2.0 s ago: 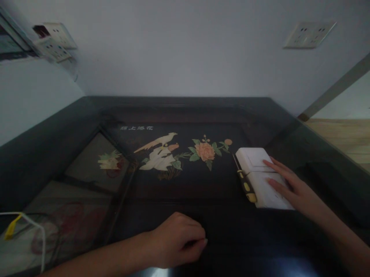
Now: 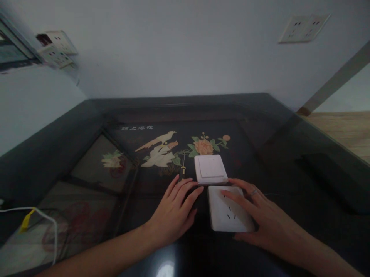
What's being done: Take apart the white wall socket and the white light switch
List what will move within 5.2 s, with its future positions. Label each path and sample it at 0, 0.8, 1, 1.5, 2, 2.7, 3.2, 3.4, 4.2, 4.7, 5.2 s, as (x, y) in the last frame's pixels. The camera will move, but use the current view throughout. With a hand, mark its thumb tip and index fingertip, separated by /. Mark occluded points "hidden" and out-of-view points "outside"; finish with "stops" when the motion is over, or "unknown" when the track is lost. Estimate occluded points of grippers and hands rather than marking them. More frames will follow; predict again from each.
white wall socket: (229, 209) (191, 224) (191, 227) (196, 223) (197, 218) (196, 223) (195, 224) (193, 222) (189, 225) (196, 231) (196, 234)
left hand: (191, 204)/(203, 189) (203, 242)/(194, 180) (204, 245)/(198, 185) (204, 256)/(201, 192) (208, 256)/(201, 193) (211, 264)/(202, 204) (211, 261)/(200, 205) (211, 261)/(200, 204) (207, 250)/(202, 201) (209, 266)/(214, 204) (208, 262)/(216, 215)
right hand: (239, 229)/(220, 194) (194, 248)/(197, 187) (190, 261)/(195, 192) (193, 273)/(199, 198) outside/(200, 199) (215, 246)/(198, 220) (218, 252)/(201, 219) (215, 247)/(199, 215) (212, 245)/(198, 209) (218, 257)/(198, 210) (218, 261)/(200, 218)

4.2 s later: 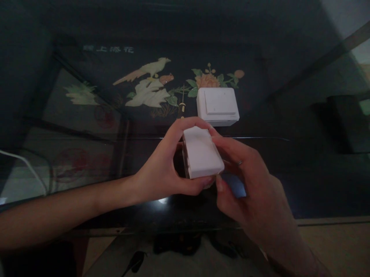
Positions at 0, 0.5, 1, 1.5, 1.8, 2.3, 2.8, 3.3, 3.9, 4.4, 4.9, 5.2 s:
white wall socket: (202, 154) (208, 162) (207, 165) (209, 165) (209, 164) (208, 163) (209, 161) (206, 157) (206, 161) (203, 153) stops
left hand: (213, 180)/(215, 131) (213, 192)/(230, 136) (212, 189)/(230, 148) (212, 192)/(231, 151) (219, 193)/(234, 153) (219, 192)/(235, 151) (217, 187)/(233, 147) (214, 185)/(224, 130) (213, 180)/(225, 140) (218, 182)/(225, 134) (217, 184)/(224, 135) (219, 180)/(224, 134)
right hand: (219, 177)/(209, 140) (224, 185)/(206, 144) (224, 189)/(208, 151) (225, 196)/(213, 168) (223, 196)/(208, 174) (224, 192)/(215, 180) (224, 189)/(216, 175) (217, 179)/(213, 145) (223, 176)/(210, 145) (215, 166)/(199, 149) (214, 167)/(209, 156) (219, 162)/(212, 153)

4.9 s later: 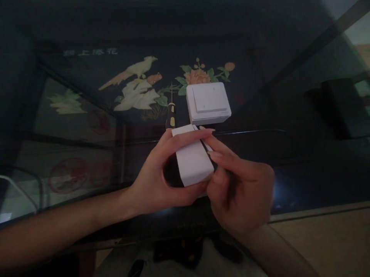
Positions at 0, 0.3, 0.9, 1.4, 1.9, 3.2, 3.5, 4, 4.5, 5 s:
white wall socket: (193, 160) (194, 159) (193, 157) (191, 156) (198, 155) (202, 156) (205, 159) (200, 159) (184, 156) (234, 162)
left hand: (210, 188)/(213, 135) (211, 184)/(213, 135) (209, 179)/(191, 123) (212, 193)/(185, 102) (217, 194)/(198, 113) (217, 197)/(201, 121) (218, 198)/(202, 126) (216, 193)/(198, 128) (204, 204)/(169, 102) (222, 217)/(203, 113)
right hand: (205, 171)/(197, 160) (210, 165)/(200, 157) (202, 188)/(207, 144) (210, 191)/(211, 146) (214, 194)/(206, 146) (215, 184)/(217, 134) (218, 185)/(228, 128) (217, 179)/(214, 123) (199, 202)/(226, 130) (263, 199)/(279, 115)

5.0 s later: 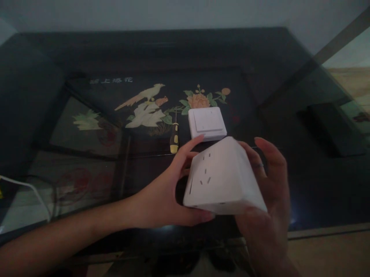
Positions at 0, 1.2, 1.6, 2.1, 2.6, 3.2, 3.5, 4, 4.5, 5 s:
white wall socket: (224, 177) (205, 180) (202, 180) (201, 180) (200, 180) (190, 183) (196, 183) (198, 180) (195, 182) (197, 176)
left hand: (217, 226)/(202, 136) (195, 199)/(207, 157) (183, 197)/(206, 158) (184, 195)/(206, 156) (182, 200)/(203, 162) (188, 193)/(205, 162) (186, 192)/(208, 157) (184, 203)/(212, 158) (185, 197)/(212, 164) (168, 170)/(195, 142)
right hand: (241, 206)/(256, 142) (190, 206)/(205, 169) (189, 201)/(202, 170) (185, 202)/(195, 169) (182, 203)/(196, 173) (180, 198)/(196, 174) (185, 193)/(200, 171) (189, 192)/(202, 171) (182, 195)/(197, 172) (192, 186)/(201, 162)

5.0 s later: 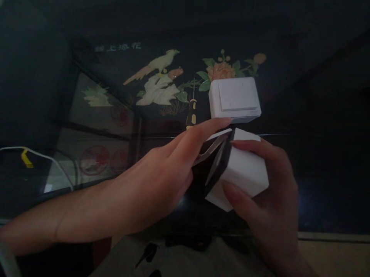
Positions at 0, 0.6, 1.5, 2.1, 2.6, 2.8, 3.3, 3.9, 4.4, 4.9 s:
white wall socket: (237, 169) (236, 173) (236, 171) (214, 164) (208, 165) (207, 163) stops
yellow and black screwdriver: (192, 113) (192, 113) (192, 113) (192, 113) (192, 113) (192, 113) (192, 113) (192, 113) (189, 117) (209, 104)
white square socket cover frame: (212, 145) (125, 78) (122, 96) stops
left hand: (186, 154)/(225, 120) (110, 80)/(126, 67) (187, 155)/(201, 111) (200, 190)/(219, 122) (193, 183)/(208, 137) (193, 182)/(208, 139) (205, 187)/(207, 137) (187, 123)/(195, 124) (171, 103)/(179, 110) (171, 100)/(179, 105)
right hand: (216, 176)/(230, 148) (222, 181)/(237, 145) (223, 185)/(245, 143) (220, 198)/(256, 137) (243, 163)/(238, 147) (243, 162)/(232, 164) (242, 160)/(231, 164) (242, 133)/(231, 140) (185, 123)/(187, 122) (208, 107)/(191, 98)

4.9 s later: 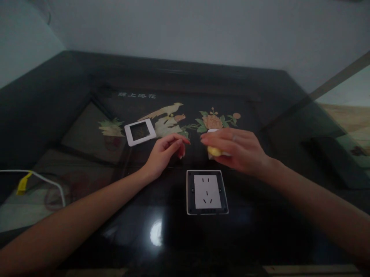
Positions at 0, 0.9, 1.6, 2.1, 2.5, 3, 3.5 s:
yellow and black screwdriver: (214, 149) (289, 163) (277, 165) (267, 167) (269, 169) (272, 173) (272, 171)
left hand: (184, 141)/(188, 144) (202, 164)/(207, 162) (208, 176)/(215, 172) (209, 172)/(213, 169) (208, 173)/(215, 169) stops
right hand: (212, 150)/(203, 144) (257, 163)/(288, 157) unknown

